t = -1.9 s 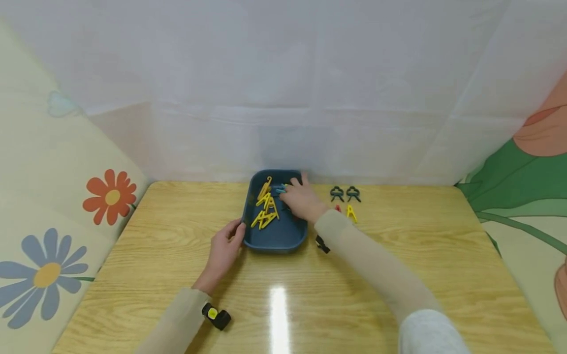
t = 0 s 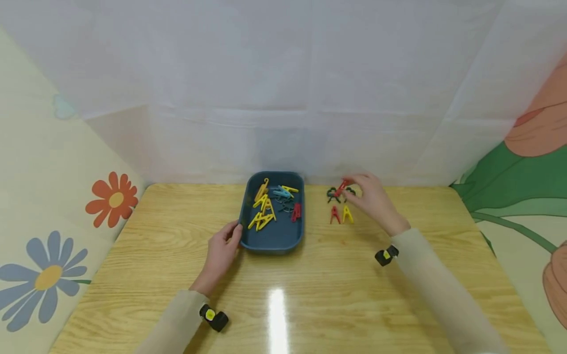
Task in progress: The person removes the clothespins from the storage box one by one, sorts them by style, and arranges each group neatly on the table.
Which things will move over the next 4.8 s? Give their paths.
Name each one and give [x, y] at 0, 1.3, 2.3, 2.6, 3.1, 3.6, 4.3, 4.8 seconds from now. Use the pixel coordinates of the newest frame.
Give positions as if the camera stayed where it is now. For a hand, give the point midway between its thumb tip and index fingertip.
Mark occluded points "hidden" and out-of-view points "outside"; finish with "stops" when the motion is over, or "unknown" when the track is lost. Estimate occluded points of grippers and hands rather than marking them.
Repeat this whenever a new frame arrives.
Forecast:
red clothespin: [342, 188] [365, 213] stops
right hand: [323, 186] [350, 218] [345, 222] [344, 221] [345, 221] [345, 218] [318, 203] [287, 203]

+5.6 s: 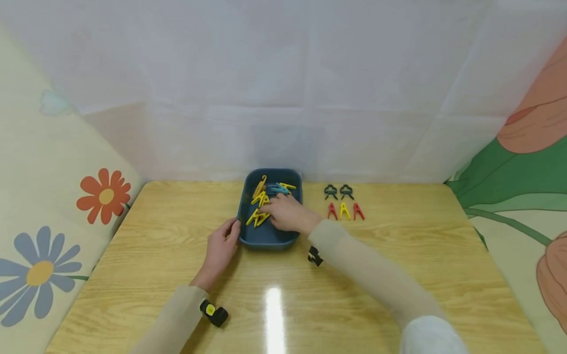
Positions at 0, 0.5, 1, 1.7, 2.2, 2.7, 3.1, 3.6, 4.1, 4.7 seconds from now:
yellow clothespin: [262, 218] [265, 219] [267, 217] [269, 216] [268, 215] [269, 206] [281, 201] [310, 195] [346, 197] [369, 205]
right hand: [246, 214] [249, 218] [248, 222] [253, 224] [254, 221] [256, 211] [268, 209] [293, 204] [328, 203] [351, 210]

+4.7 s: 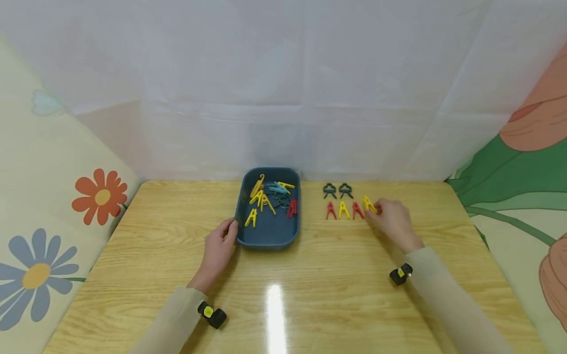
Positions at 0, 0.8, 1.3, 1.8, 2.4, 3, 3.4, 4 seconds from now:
right hand: [351, 209] [352, 214] [353, 212] [338, 202] [298, 202] [256, 211] [241, 217] [234, 223]

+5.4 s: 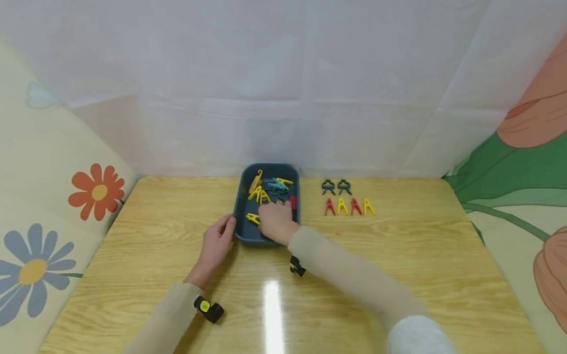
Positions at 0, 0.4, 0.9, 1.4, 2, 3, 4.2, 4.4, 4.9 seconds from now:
yellow clothespin: [253, 218] [256, 211] [277, 201] [302, 195] [337, 195] [375, 201] [380, 205] stops
right hand: [245, 221] [249, 215] [267, 208] [290, 203] [323, 202] [359, 207] [363, 212] [363, 212] [360, 205]

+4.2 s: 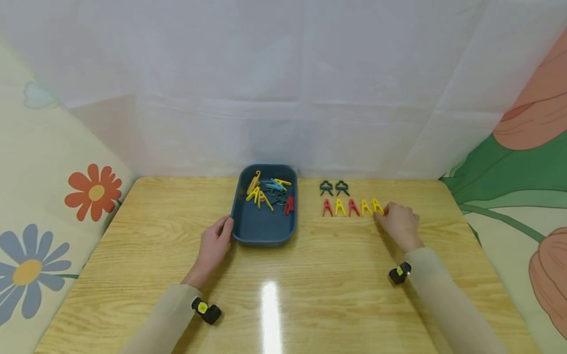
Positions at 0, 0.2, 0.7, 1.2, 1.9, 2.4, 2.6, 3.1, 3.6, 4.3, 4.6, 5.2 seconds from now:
red clothespin: [289, 205] [289, 205] [289, 205] [289, 205] [289, 205] hidden hidden hidden hidden [276, 202] [287, 196] [321, 189]
right hand: [361, 213] [361, 213] [358, 206] [330, 200] [274, 201] [263, 209] [262, 213] [260, 210] [264, 207] [262, 206] [272, 202] [305, 193]

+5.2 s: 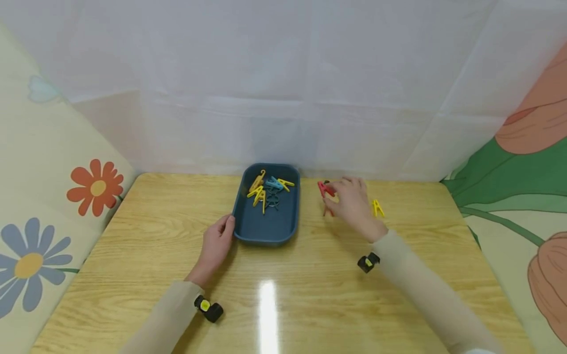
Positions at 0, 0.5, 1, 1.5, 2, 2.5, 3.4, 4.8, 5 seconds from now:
red clothespin: [323, 189] [363, 192] [392, 201] [390, 207] stops
right hand: [307, 193] [343, 194] [371, 202] [370, 208] [370, 209] [371, 206] [321, 193] [246, 204] [242, 205]

